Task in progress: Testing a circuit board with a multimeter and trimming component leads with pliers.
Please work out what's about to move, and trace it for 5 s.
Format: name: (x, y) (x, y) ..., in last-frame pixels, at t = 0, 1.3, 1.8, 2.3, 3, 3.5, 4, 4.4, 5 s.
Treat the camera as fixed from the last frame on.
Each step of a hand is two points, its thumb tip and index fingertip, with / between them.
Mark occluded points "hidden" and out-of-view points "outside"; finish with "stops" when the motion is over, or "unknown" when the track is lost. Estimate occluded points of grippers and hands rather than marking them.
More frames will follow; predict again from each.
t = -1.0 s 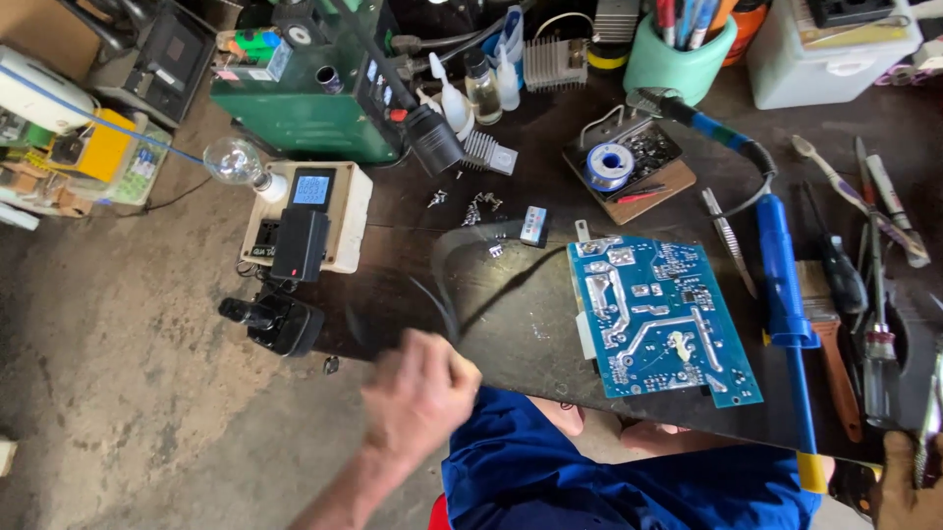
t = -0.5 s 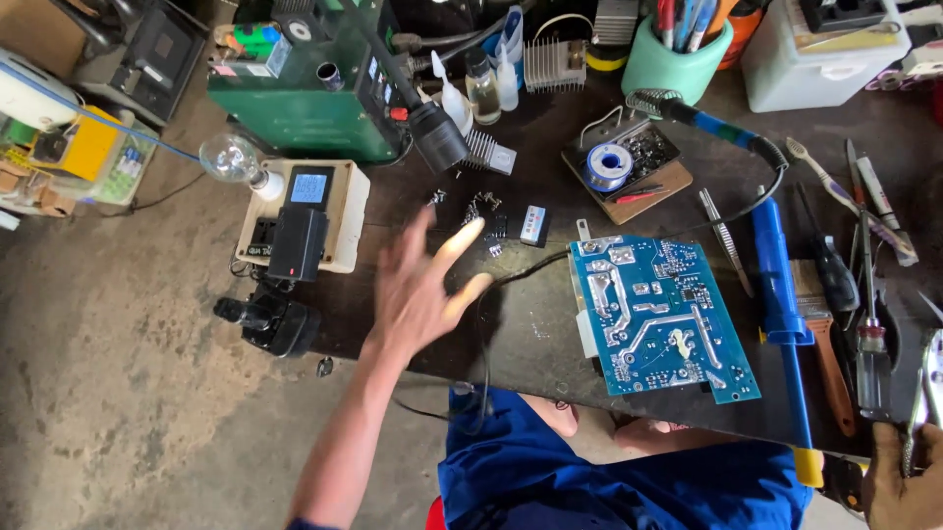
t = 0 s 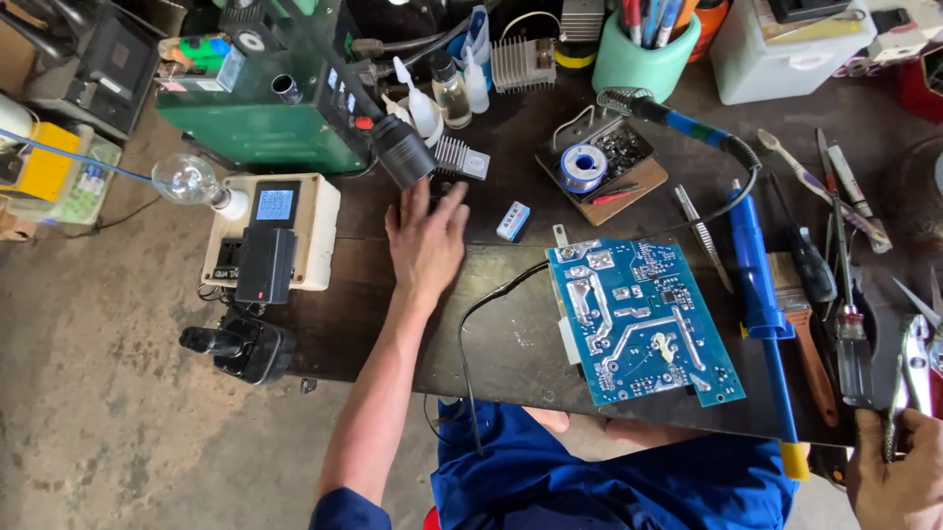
black power cord with plug: (467, 375) (467, 375) (467, 375) (484, 398) (386, 444) (404, 453) (411, 450) (419, 444) (422, 445)
left hand: (463, 212)/(461, 183) (486, 234)/(461, 202) (499, 286)/(475, 261) (435, 414)/(433, 412) (295, 212)/(295, 230) (346, 287)/(343, 303) (394, 222)/(401, 196) (420, 223)/(416, 198) (448, 223)/(439, 180)

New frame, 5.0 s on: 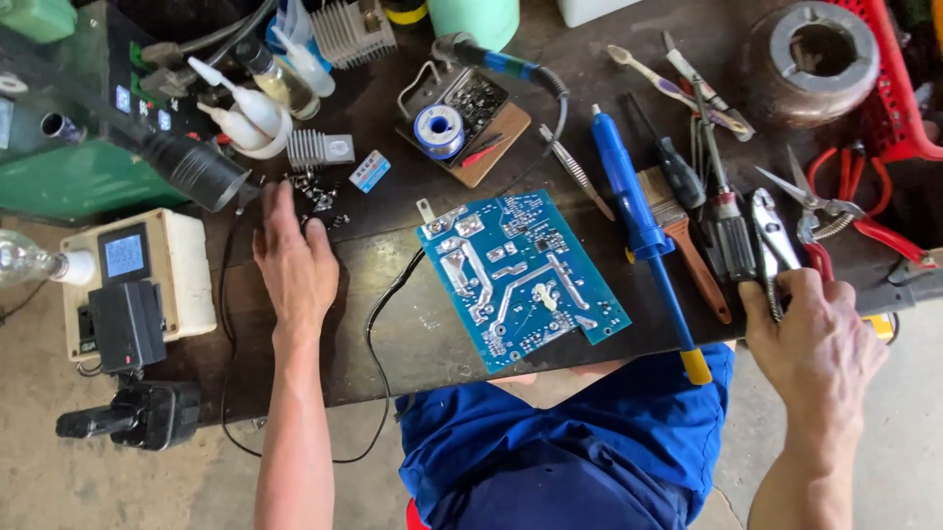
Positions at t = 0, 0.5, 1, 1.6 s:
blue circuit board: (522, 277) (522, 277) (492, 297) (478, 294)
blue desoldering pump: (645, 236) (645, 236) (669, 240) (751, 432)
left hand: (311, 227)/(284, 185) (536, 357)/(466, 245) (474, 371)/(501, 290) (422, 463)/(423, 473)
right hand: (745, 287)/(789, 286) (767, 277)/(815, 264) (720, 315)/(731, 294) (772, 489)/(773, 470)

